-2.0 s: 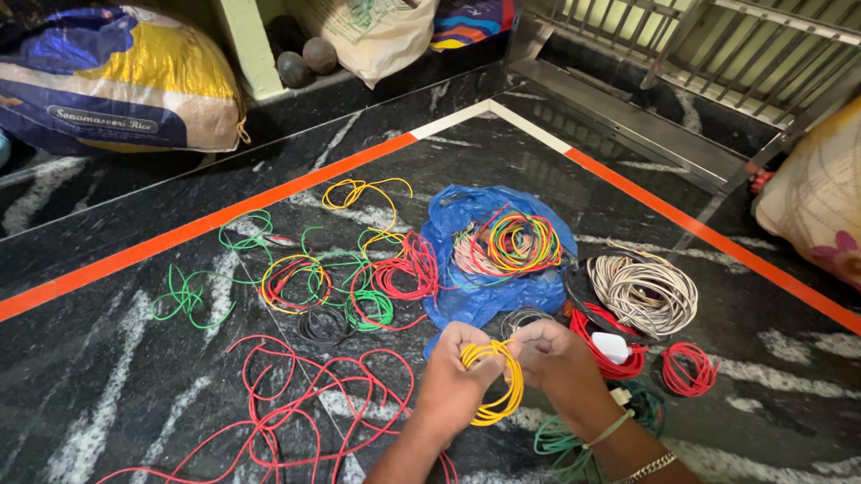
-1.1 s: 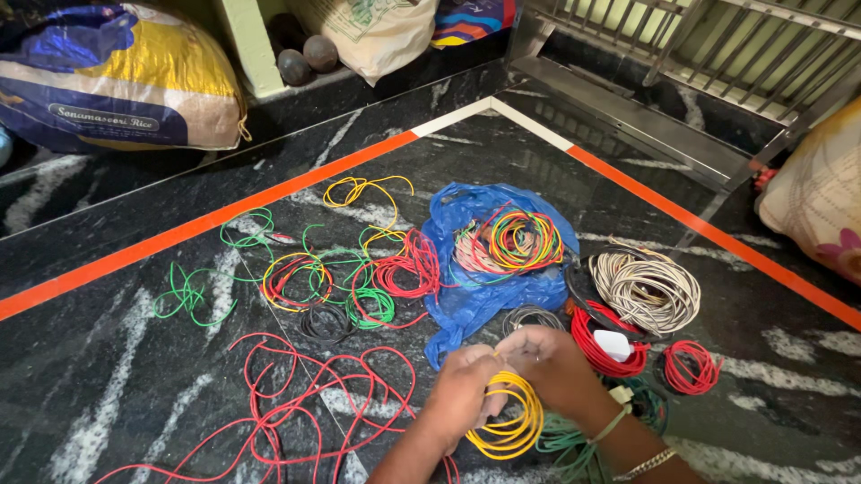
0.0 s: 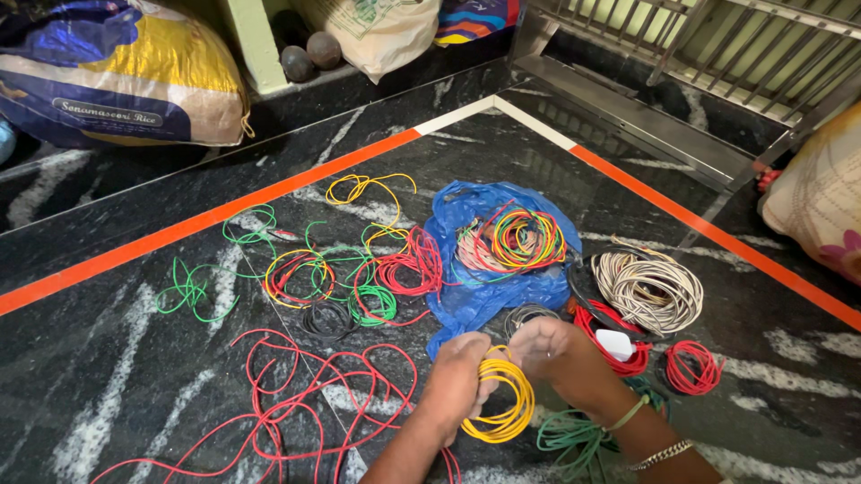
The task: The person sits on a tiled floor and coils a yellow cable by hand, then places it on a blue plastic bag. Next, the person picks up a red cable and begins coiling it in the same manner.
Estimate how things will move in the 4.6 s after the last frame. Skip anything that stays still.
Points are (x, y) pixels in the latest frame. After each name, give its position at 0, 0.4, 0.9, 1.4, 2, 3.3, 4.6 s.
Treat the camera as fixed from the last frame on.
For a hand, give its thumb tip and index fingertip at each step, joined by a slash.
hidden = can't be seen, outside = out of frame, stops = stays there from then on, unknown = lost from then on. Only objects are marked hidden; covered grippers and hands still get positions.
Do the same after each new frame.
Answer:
coiled yellow cable: (498, 399) (494, 394) (492, 394) (483, 388) (496, 373) (495, 369) (502, 375)
left hand: (484, 338)/(507, 362) (470, 344)/(490, 361) (451, 334)/(465, 354) (454, 329)/(479, 350) (497, 349)/(498, 322) (464, 331)/(469, 334) (489, 350)/(485, 357)
right hand: (519, 363)/(513, 345) (508, 381)/(502, 361) (490, 380)/(494, 351) (490, 373)/(490, 366) (515, 342)/(505, 331) (492, 355)/(491, 352) (509, 347)/(503, 332)

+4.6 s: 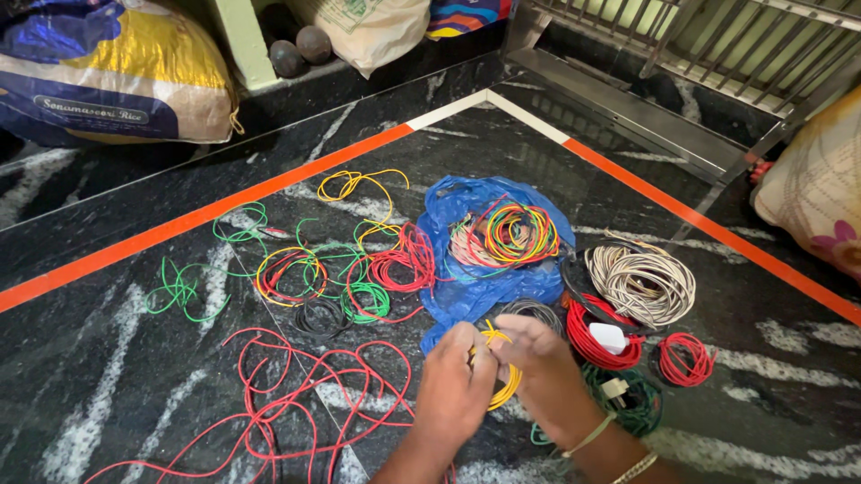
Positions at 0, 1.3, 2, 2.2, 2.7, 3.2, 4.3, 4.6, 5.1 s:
coiled yellow cable: (495, 370) (512, 391) (518, 373) (524, 378) (514, 385) (500, 376) (502, 388) (499, 379) (500, 370)
left hand: (482, 345)/(478, 352) (511, 350)/(525, 351) (522, 348)/(510, 344) (529, 356)/(517, 350) (516, 355)/(523, 348) (502, 346)/(506, 344) (512, 356)/(497, 363) (497, 343)/(485, 355) (489, 333)/(493, 332)
right hand: (502, 342)/(496, 326) (516, 324)/(508, 333) (546, 310)/(538, 316) (546, 313)/(540, 313) (547, 304)/(550, 285) (502, 356)/(514, 322) (519, 391)/(508, 368) (500, 360)/(506, 337) (511, 349)/(510, 319)

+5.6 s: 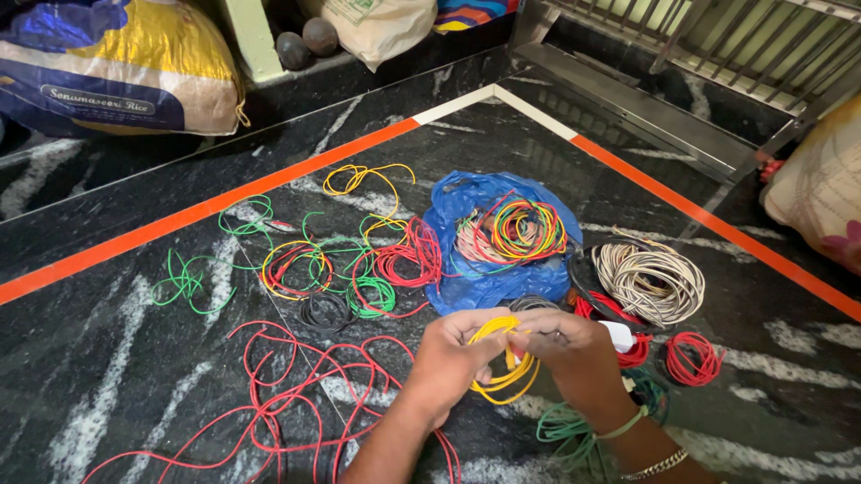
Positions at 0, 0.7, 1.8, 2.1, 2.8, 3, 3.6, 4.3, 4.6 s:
coiled yellow cable: (504, 360) (495, 356) (505, 382) (505, 384) (495, 378) (494, 374) (507, 378) (508, 354) (505, 355)
left hand: (504, 336)/(511, 319) (493, 324)/(492, 338) (507, 344)/(507, 361) (503, 341)/(503, 357) (483, 335)/(481, 351) (480, 333)/(477, 345) (489, 338)/(490, 347) (492, 320)/(496, 366) (493, 329)/(493, 359)
right hand: (520, 340)/(517, 331) (513, 347)/(508, 339) (530, 341)/(528, 347) (528, 339)/(531, 342) (502, 377)/(500, 378) (496, 379)/(499, 376) (516, 342)/(506, 337) (531, 327)/(518, 317) (533, 327)/(514, 320)

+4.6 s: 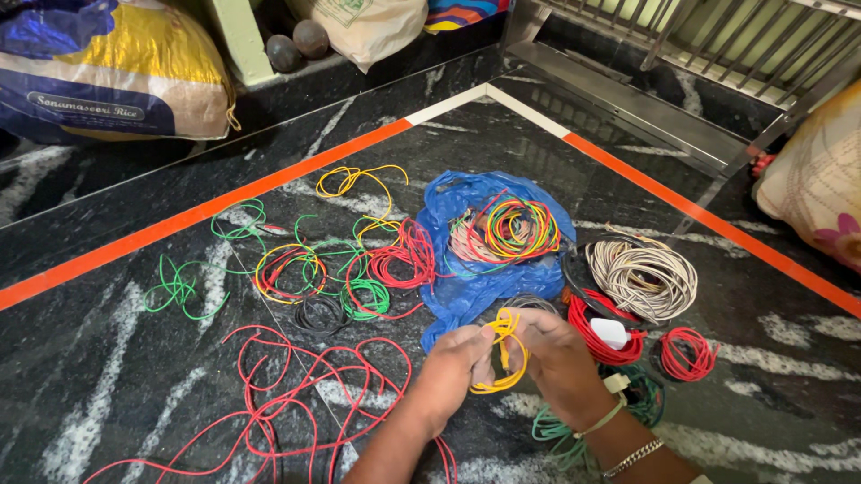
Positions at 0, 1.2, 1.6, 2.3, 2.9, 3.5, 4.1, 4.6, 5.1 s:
coiled yellow cable: (499, 355) (492, 362) (499, 364) (497, 377) (491, 370) (502, 380) (512, 384) (501, 385) (493, 382)
left hand: (486, 329)/(487, 359) (476, 326)/(484, 349) (492, 329)/(496, 349) (479, 333)/(490, 349) (475, 325)/(485, 337) (492, 331)/(492, 348) (505, 348)/(504, 353) (486, 337)/(492, 342) (484, 336)/(479, 352)
right hand: (526, 326)/(507, 319) (496, 352)/(481, 325) (514, 352)/(500, 347) (500, 370)/(474, 329) (497, 364)/(490, 357) (522, 321)/(512, 330) (527, 328)/(520, 322) (530, 339)/(519, 339) (507, 357)/(505, 351)

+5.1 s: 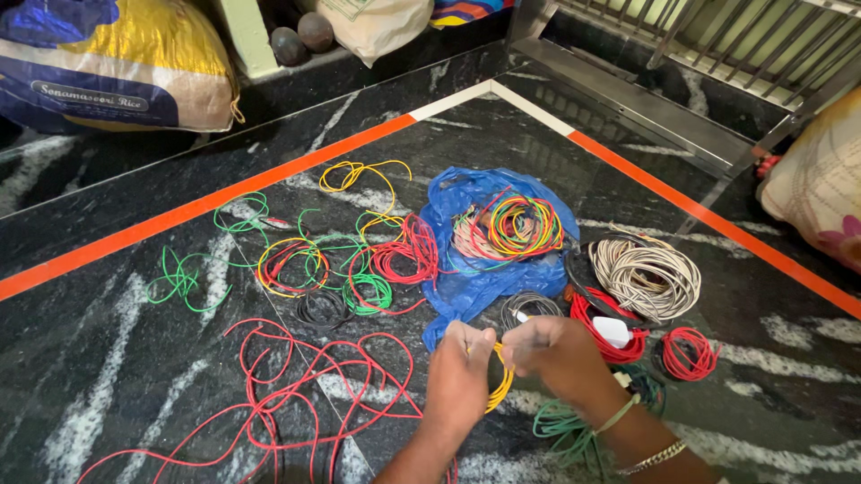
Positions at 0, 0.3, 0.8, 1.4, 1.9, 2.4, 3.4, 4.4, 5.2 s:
coiled yellow cable: (495, 378) (496, 376) (495, 379) (496, 379) (503, 378) (496, 392) (524, 376) (500, 367) (496, 372)
left hand: (487, 332)/(481, 348) (496, 338)/(489, 351) (520, 379)/(503, 368) (505, 338)/(500, 344) (503, 339)/(516, 345) (511, 374)/(513, 378) (516, 347)/(516, 360) (493, 330)/(491, 343) (487, 330)/(493, 333)
right hand: (510, 353)/(508, 347) (508, 350)/(505, 323) (520, 340)/(508, 352) (529, 323)/(522, 326) (554, 308)/(550, 301) (531, 321)/(523, 326) (549, 307)/(539, 312) (532, 334)/(511, 337) (504, 370)/(498, 355)

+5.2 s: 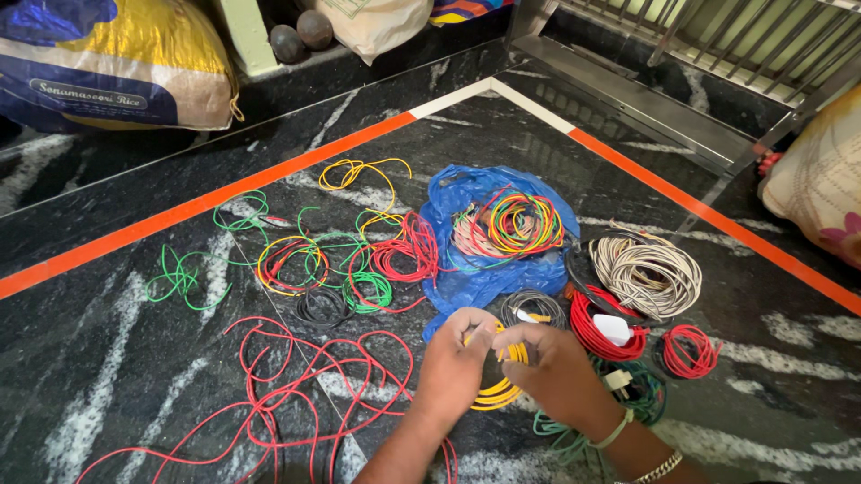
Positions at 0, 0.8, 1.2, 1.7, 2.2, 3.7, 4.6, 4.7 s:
coiled yellow cable: (496, 370) (501, 370) (502, 369) (502, 375) (502, 371) (508, 384) (505, 347) (505, 344)
left hand: (487, 327)/(493, 330) (493, 329)/(504, 334) (496, 333)/(500, 339) (505, 353)/(503, 340) (507, 343)/(499, 335) (518, 359)/(519, 340) (522, 348)/(520, 315) (519, 347)/(522, 318)
right hand: (504, 368)/(498, 352) (512, 342)/(507, 341) (518, 338)/(515, 321) (522, 340)/(509, 334) (534, 323)/(517, 324) (539, 329)/(521, 340) (523, 337)/(524, 337) (522, 335)/(522, 340)

